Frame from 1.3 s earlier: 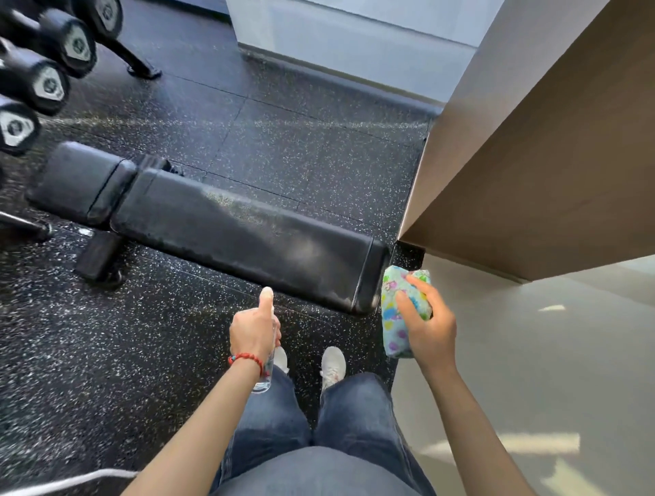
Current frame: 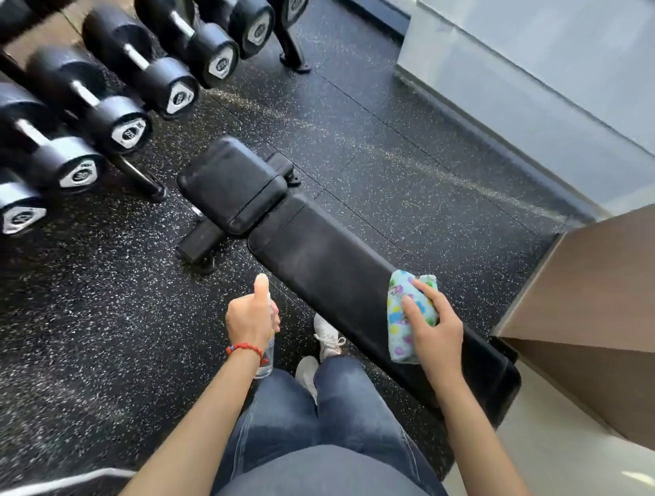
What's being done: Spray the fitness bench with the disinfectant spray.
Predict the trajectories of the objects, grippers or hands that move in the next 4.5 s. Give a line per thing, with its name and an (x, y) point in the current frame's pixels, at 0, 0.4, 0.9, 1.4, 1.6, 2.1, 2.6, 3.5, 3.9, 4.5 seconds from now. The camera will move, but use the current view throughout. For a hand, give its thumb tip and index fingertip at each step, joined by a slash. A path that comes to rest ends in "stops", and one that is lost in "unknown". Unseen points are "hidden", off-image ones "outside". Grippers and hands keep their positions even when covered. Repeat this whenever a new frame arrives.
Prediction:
small clear spray bottle: (266, 337) (236, 269) (171, 221) outside outside outside outside outside outside outside
colorful patterned cloth: (407, 316) (374, 225) (303, 175) (123, 154) (40, 154) outside outside outside outside outside
left hand: (261, 273)/(279, 316) (216, 212)/(242, 245) (142, 168)/(175, 199) outside/(15, 192) outside outside outside outside outside outside
right hand: (404, 298)/(409, 284) (368, 210)/(370, 195) (296, 163)/(297, 148) (114, 146)/(110, 130) (27, 147)/(19, 133) outside outside outside outside outside

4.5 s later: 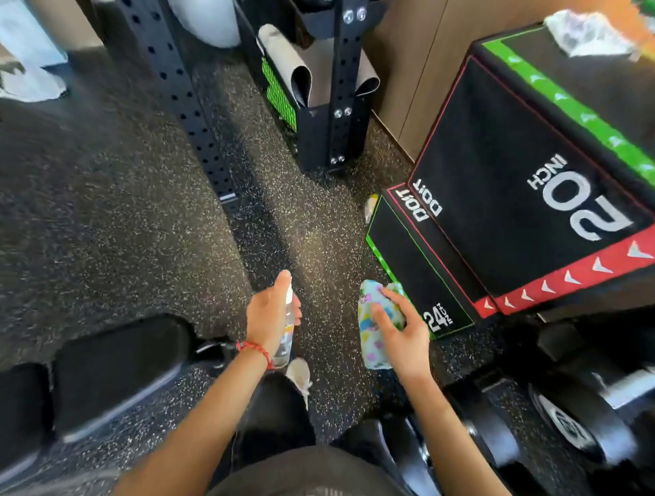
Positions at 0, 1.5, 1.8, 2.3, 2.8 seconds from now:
small clear spray bottle: (286, 327) (488, 44) (529, 8) (562, 8) (559, 16)
colorful patterned cloth: (378, 323) (527, 87) (553, 66) (565, 72) (559, 80)
left hand: (282, 271)/(297, 306) (514, 5)/(505, 44) outside/(547, 4) outside/(575, 12) outside/(566, 24)
right hand: (373, 305)/(377, 291) (534, 78)/(546, 67) (563, 55)/(575, 48) (576, 55)/(588, 58) (567, 63)/(580, 67)

